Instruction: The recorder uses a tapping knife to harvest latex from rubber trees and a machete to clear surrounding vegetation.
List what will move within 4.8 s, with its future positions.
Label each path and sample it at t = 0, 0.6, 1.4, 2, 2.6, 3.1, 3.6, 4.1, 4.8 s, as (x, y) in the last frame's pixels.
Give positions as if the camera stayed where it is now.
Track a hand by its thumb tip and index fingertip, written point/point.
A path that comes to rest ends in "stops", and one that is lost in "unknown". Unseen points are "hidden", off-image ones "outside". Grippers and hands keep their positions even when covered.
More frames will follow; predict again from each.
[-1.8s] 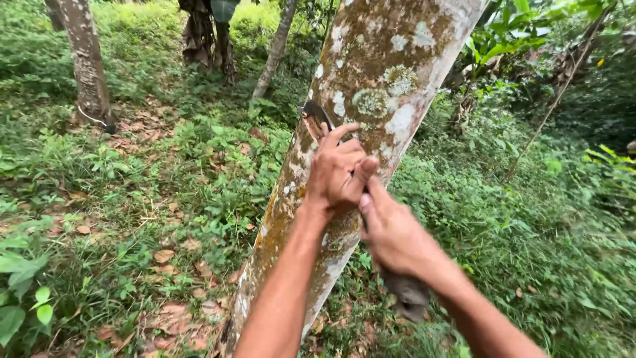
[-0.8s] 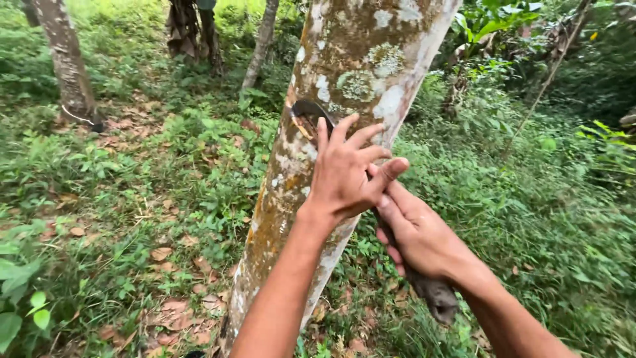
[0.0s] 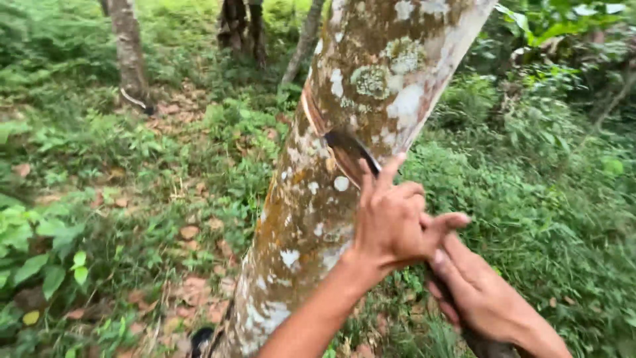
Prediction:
curved tapping knife with dark handle: (422, 249) (407, 225) (445, 250) (438, 233) (446, 247) (462, 244) (445, 234) (459, 229) (472, 227)
left hand: (461, 215)/(407, 216) (448, 205)/(403, 210) (487, 218)/(432, 226) (479, 206)/(424, 211) (493, 222)/(434, 227) (514, 228)/(455, 231) (486, 215)/(436, 213) (512, 221)/(460, 223) (493, 208)/(462, 221)
right hand: (432, 246)/(417, 217) (407, 229)/(397, 194) (454, 256)/(433, 225) (445, 240)/(422, 200) (455, 253)/(433, 217) (473, 257)/(447, 226) (448, 244)/(423, 212) (463, 242)/(442, 224) (482, 231)/(469, 217)

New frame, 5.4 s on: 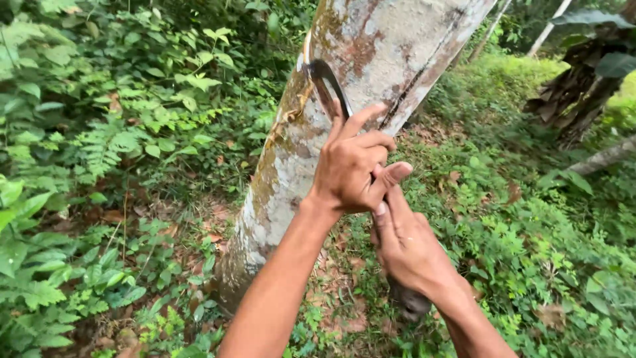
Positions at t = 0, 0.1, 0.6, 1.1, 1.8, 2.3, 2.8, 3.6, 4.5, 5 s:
curved tapping knife with dark handle: (370, 184) (376, 190) (402, 205) (396, 193) (403, 190) (418, 196) (417, 183) (424, 187) (412, 179) (428, 184)
left hand: (412, 173)/(371, 181) (417, 175)/(381, 174) (452, 197)/(402, 193) (440, 186)/(395, 189) (459, 188)/(414, 187) (469, 192)/(428, 194) (460, 175)/(418, 182) (461, 176)/(429, 182) (452, 171)/(424, 179) (458, 176)/(440, 182)
right hand: (375, 207)/(375, 170) (386, 214)/(386, 175) (414, 224)/(403, 196) (407, 215)/(401, 178) (421, 219)/(412, 197) (429, 212)/(415, 191) (430, 201)/(413, 176) (435, 199)/(422, 178) (425, 195)/(410, 177) (442, 203)/(428, 179)

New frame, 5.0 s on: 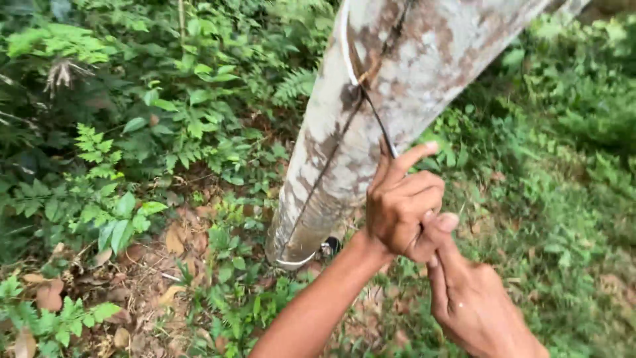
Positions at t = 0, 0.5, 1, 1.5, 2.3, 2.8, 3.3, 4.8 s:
curved tapping knife with dark handle: (415, 209) (436, 219) (418, 254) (416, 200) (409, 191) (413, 188) (415, 194) (378, 223)
left hand: (451, 214)/(427, 212) (485, 214)/(441, 221) (378, 155)/(368, 160) (351, 109)/(346, 106) (346, 109)/(335, 115) (340, 102)/(335, 116) (338, 111)/(332, 119) (224, 173)/(207, 175)
right hand: (432, 264)/(434, 215) (453, 267)/(450, 223) (429, 309)/(432, 267) (431, 249)/(430, 203) (425, 233)/(418, 188) (428, 228)/(421, 182) (433, 234)/(423, 188) (397, 261)/(380, 228)

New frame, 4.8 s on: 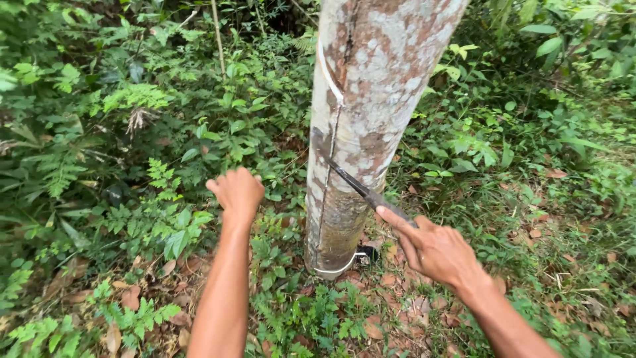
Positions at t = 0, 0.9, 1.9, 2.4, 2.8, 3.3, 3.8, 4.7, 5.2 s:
curved tapping knife with dark handle: (381, 204) (373, 240) (402, 241) (419, 215) (420, 213) (427, 220) (422, 218) (398, 241) (409, 251)
left hand: (257, 178)/(244, 181) (304, 253)/(284, 231) (334, 255)/(316, 225) (337, 160)/(340, 115) (334, 166)/(338, 122) (336, 191)/(320, 153) (341, 181)/(330, 141) (317, 270)/(307, 239) (360, 243)/(341, 213)
right hand: (401, 237)/(381, 208) (376, 281)/(382, 255) (383, 269)/(410, 250) (394, 245)/(424, 225) (394, 245)/(424, 225) (400, 250)/(432, 230) (398, 248)/(428, 229) (383, 262)/(406, 248) (393, 269)/(417, 256)

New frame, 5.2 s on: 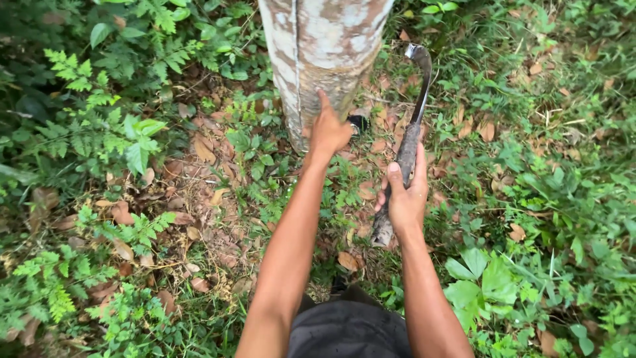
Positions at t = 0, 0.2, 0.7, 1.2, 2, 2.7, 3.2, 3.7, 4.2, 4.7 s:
curved tapping knife with dark handle: (411, 137) (424, 145) (433, 161) (416, 168) (411, 175) (389, 179) (387, 176) (384, 179) (366, 186) (359, 176)
left hand: (346, 129)/(316, 92) (341, 158)/(318, 122) (333, 207)/(316, 178) (323, 207)/(304, 178) (320, 208)/(303, 183) (321, 216)/(303, 188) (321, 212)/(303, 185) (322, 212)/(304, 186) (318, 210)/(298, 186) (331, 187)/(315, 181)
right hand: (392, 165)/(421, 141) (408, 172)/(433, 153) (418, 183)/(420, 177) (403, 190)/(405, 184) (398, 193)/(397, 198) (380, 194)/(380, 197) (379, 193)/(377, 194) (377, 195)/(375, 199) (361, 197)/(361, 199) (365, 191)/(364, 176)

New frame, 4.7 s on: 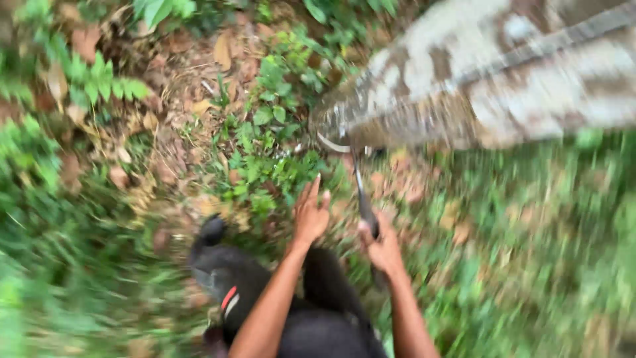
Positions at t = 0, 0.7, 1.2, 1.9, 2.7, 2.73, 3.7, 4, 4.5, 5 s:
curved tapping knife with dark handle: (366, 209) (364, 156) (364, 151) (358, 155) (350, 163) (347, 164) (328, 179) (323, 180) (311, 173) (278, 161)
left hand: (329, 195)/(317, 176) (346, 167)/(332, 136) (346, 154)/(338, 125) (345, 162)/(326, 138) (322, 189)/(304, 169) (320, 190)/(302, 171) (288, 211)/(268, 196) (300, 206)/(287, 189) (272, 154)/(272, 142) (245, 173)/(243, 173)
right hand: (361, 228)/(370, 211) (354, 174)/(357, 168) (352, 168)/(356, 162) (349, 169)/(352, 163) (342, 180)/(346, 175) (340, 181)/(344, 176) (322, 196)/(329, 194) (320, 196)/(326, 195) (309, 178)/(312, 181) (276, 162)/(277, 164)

